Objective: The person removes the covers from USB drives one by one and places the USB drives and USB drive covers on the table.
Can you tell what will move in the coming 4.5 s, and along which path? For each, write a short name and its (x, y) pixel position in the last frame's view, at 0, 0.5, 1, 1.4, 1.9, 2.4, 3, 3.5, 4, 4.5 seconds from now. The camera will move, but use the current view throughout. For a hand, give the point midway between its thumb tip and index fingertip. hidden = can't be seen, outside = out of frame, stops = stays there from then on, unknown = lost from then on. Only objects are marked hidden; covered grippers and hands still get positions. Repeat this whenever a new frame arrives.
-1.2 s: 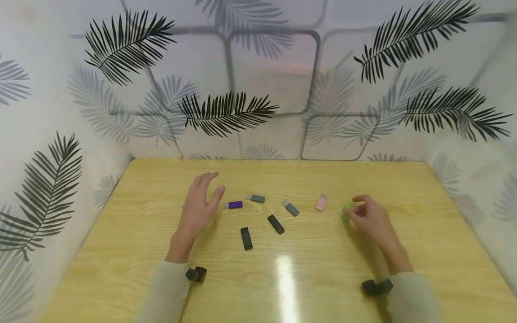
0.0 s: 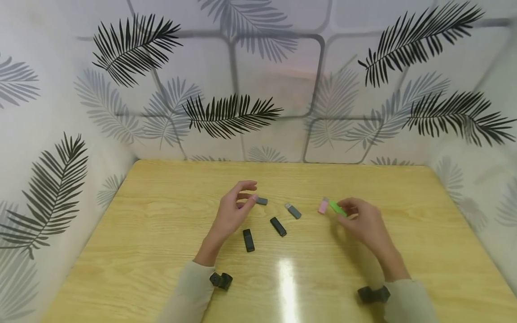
green USB drive: (339, 210) (324, 205) (308, 196) (299, 193) (295, 198) (294, 199) (293, 199) (293, 200) (294, 200) (308, 193)
green USB cap: (332, 204) (316, 200) (299, 190) (289, 188) (284, 196) (282, 197) (281, 198) (280, 198) (280, 199) (266, 192)
left hand: (259, 188) (270, 190) (279, 187) (283, 185) (284, 194) (283, 196) (282, 196) (282, 197) (280, 196) (268, 190)
right hand: (333, 207) (319, 202) (305, 194) (297, 192) (292, 198) (292, 199) (293, 200) (293, 201) (295, 200) (310, 195)

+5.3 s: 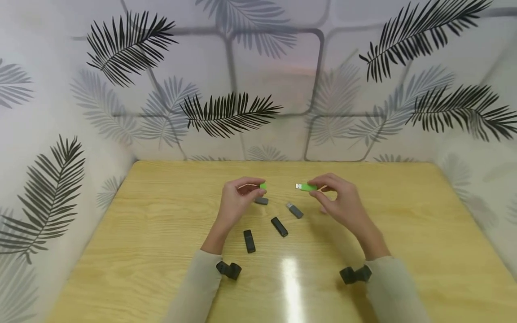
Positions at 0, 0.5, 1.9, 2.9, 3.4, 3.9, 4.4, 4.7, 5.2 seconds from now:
green USB drive: (306, 188) (303, 181) (285, 181) stops
right hand: (308, 188) (303, 180) (287, 180) (286, 183) (286, 181) (294, 181) (307, 185) (313, 188) (322, 194)

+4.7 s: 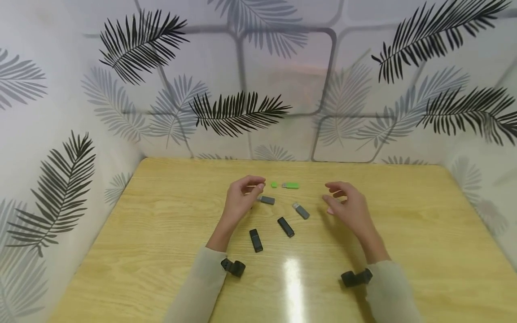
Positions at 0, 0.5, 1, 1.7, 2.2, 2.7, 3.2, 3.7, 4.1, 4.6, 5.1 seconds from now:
pink USB drive: hidden (331, 208) (333, 206) (332, 208) (322, 207) (313, 210) (308, 208) (303, 205) stops
clear USB cap: hidden hidden (335, 199) (326, 202) (314, 203) (303, 206) (297, 205) (292, 202) stops
left hand: (266, 181) (267, 187) (279, 196) (293, 205) (300, 210) (301, 202) (298, 203) (294, 202) stops
right hand: (321, 188) (329, 195) (327, 198) (329, 205) (317, 204) (311, 207) (306, 207) stops

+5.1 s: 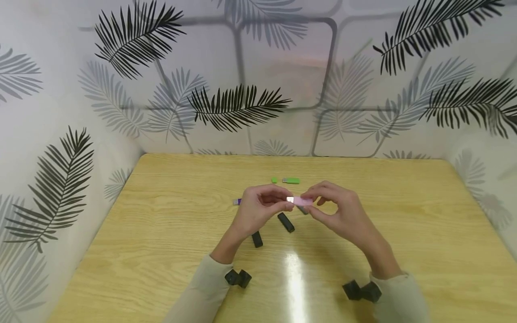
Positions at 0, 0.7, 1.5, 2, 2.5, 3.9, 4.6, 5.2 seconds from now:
pink USB drive: (301, 201) (317, 192) (310, 193) (307, 189) (299, 187) (294, 189) (293, 190) (289, 190)
clear USB cap: (289, 199) (270, 187) (270, 190) (272, 187) stops
left hand: (290, 198) (272, 185) (272, 188) (275, 185) (275, 183) (276, 186) (276, 187) (268, 185)
right hand: (302, 201) (316, 193) (310, 193) (306, 189) (300, 186) (294, 187) stops

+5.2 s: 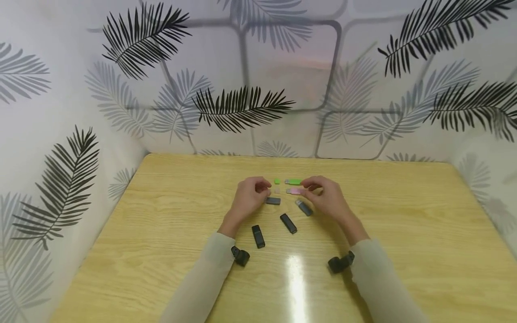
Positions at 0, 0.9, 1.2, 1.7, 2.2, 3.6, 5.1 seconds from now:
gray USB drive: (274, 201) (275, 203) (280, 202) (289, 203) (292, 199) (295, 199) (317, 190)
clear USB cap: hidden (266, 201) (270, 202) (279, 202) (281, 197) (283, 198) (267, 192)
left hand: (271, 186) (270, 198) (272, 199) (281, 200) (283, 197) (285, 197) (269, 190)
right hand: (299, 187) (294, 193) (288, 197) (287, 201) (290, 199) (294, 197) (318, 192)

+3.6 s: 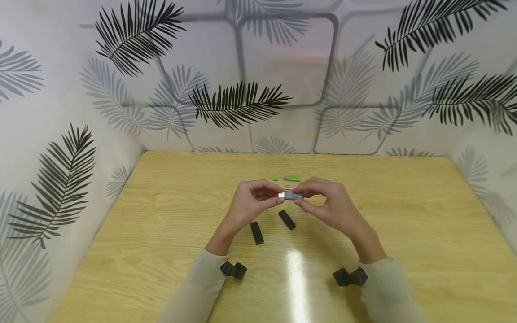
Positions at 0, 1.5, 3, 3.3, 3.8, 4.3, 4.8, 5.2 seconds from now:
gray USB drive: (292, 196) (314, 187) (307, 193) (305, 193) (299, 195) stops
clear USB cap: (281, 195) (265, 189) (267, 193) (269, 194) (272, 194) stops
left hand: (282, 193) (267, 187) (269, 190) (271, 191) stops
right hand: (292, 193) (316, 188) (309, 192) (307, 192) (300, 194) stops

